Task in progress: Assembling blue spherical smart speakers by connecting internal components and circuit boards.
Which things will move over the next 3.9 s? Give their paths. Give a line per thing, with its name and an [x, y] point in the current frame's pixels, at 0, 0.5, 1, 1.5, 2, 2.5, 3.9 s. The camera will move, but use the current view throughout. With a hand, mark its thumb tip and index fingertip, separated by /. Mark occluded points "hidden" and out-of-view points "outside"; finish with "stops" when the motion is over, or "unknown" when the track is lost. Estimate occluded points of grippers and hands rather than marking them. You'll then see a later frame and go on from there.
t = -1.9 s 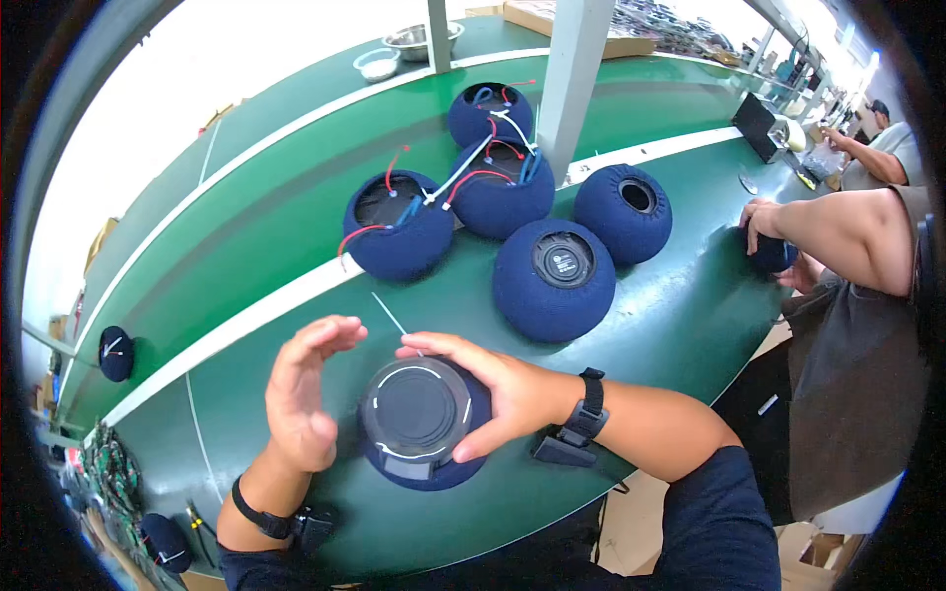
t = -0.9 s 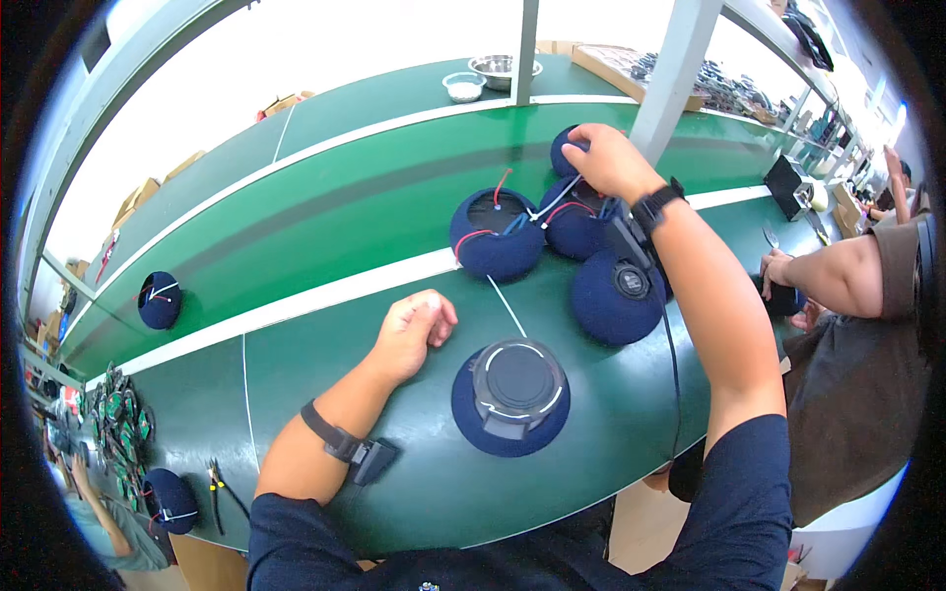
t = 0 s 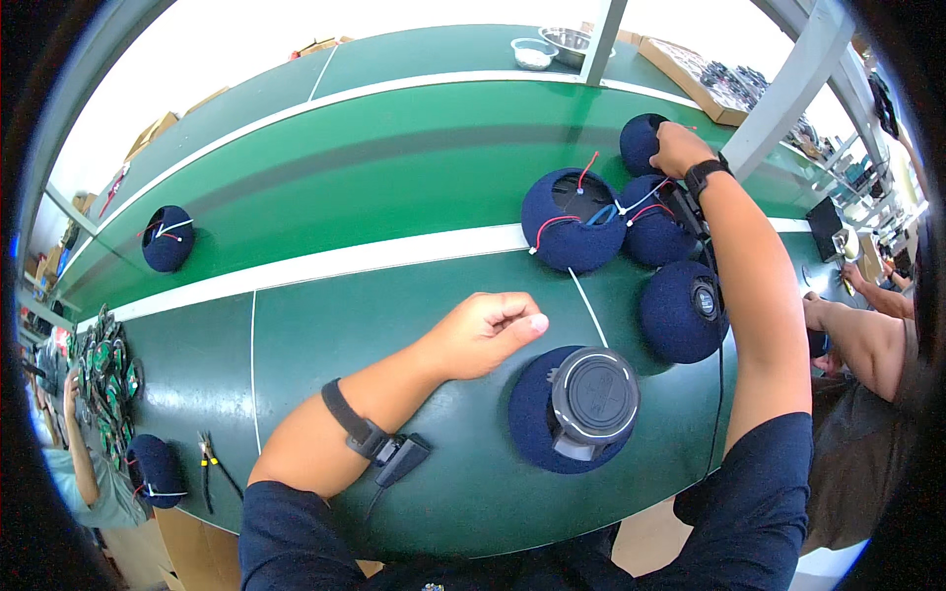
blue spherical speaker shell with wires: [649, 145] [584, 91] [453, 224] [467, 229] stops
left hand: [539, 327]/[534, 336] [551, 363]/[563, 340] [557, 357]/[569, 337] [559, 352]/[564, 334] [411, 210]/[394, 185] [473, 265]/[479, 239] [533, 445]/[538, 336]
right hand: [656, 164]/[666, 148] [610, 121]/[615, 84] [503, 256]/[486, 229] [527, 247]/[501, 218] [629, 415]/[632, 340] [574, 448]/[599, 317] [569, 422]/[580, 324]

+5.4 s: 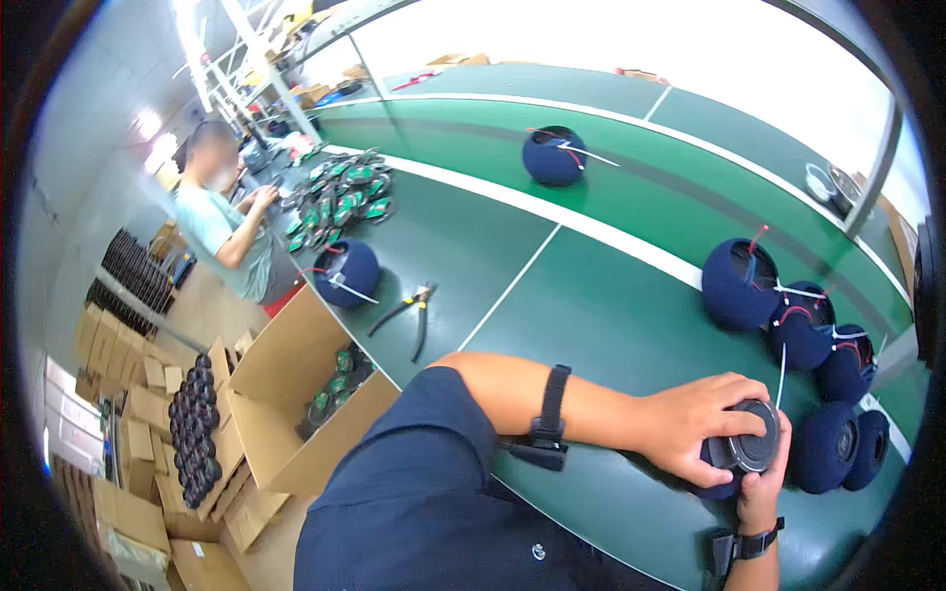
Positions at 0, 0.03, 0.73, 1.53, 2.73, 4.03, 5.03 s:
blue spherical speaker shell with wires: [554, 155] [554, 155] [554, 155] [554, 155] [580, 161] [666, 244] [668, 247]
left hand: [716, 478]/[761, 431] [714, 477]/[759, 430] [715, 477]/[758, 429] [715, 479]/[761, 425] [583, 175]/[556, 141] [652, 278]/[640, 217] [700, 474]/[746, 426]
right hand: [750, 479]/[771, 404] [750, 477]/[771, 403] [755, 476]/[773, 403] [756, 473]/[772, 402] [708, 464]/[747, 394] [722, 470]/[757, 401] [721, 476]/[758, 398]

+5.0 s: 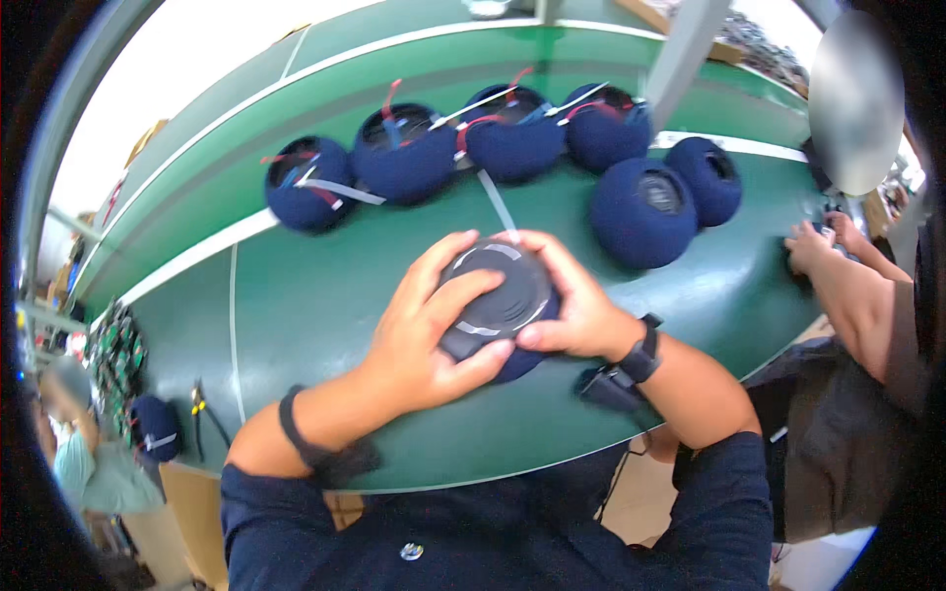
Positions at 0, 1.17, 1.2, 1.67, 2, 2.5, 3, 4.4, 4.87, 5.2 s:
blue spherical speaker with black top panel: [497, 307] [479, 316] stops
left hand: [498, 353]/[495, 279] [474, 362]/[460, 296] [475, 362]/[462, 296] [474, 366]/[462, 300] [473, 369]/[459, 302] [472, 369]/[458, 300] [484, 360]/[476, 292] [467, 358]/[463, 297] [480, 354]/[477, 288] [477, 365]/[470, 299]
right hand: [517, 342]/[501, 236] [496, 370]/[481, 246] [497, 370]/[483, 245] [499, 373]/[482, 250] [500, 374]/[481, 249] [499, 377]/[481, 251] [499, 377]/[482, 250] [499, 364]/[481, 250] [497, 362]/[482, 248] [499, 369]/[482, 251]

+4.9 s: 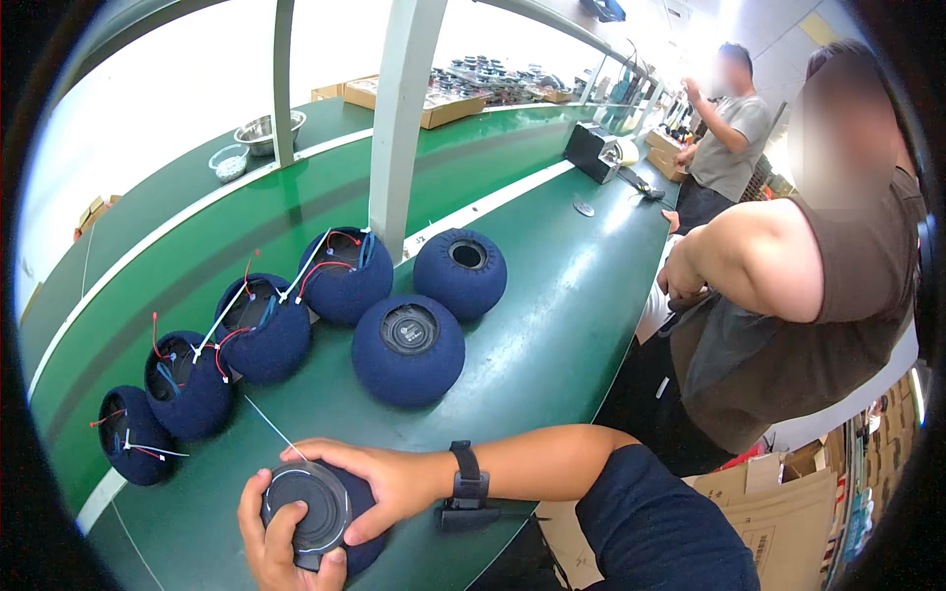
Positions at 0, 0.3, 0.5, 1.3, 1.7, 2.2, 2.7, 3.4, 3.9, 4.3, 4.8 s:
blue spherical speaker with black top panel: [318, 519] [320, 520] [329, 511] [344, 494] [340, 487] [333, 500] [346, 480] [338, 486] [339, 485] [334, 495] [338, 487]
left hand: [337, 548]/[296, 501] [344, 552]/[300, 508] [357, 544]/[313, 498] [367, 523]/[320, 484] [370, 523]/[319, 481] [370, 522]/[319, 484] [373, 518]/[326, 484] stops
right hand: [357, 543]/[288, 451] [362, 549]/[289, 455] [371, 539]/[297, 450] [381, 513]/[324, 415] [382, 498]/[324, 402] unknown

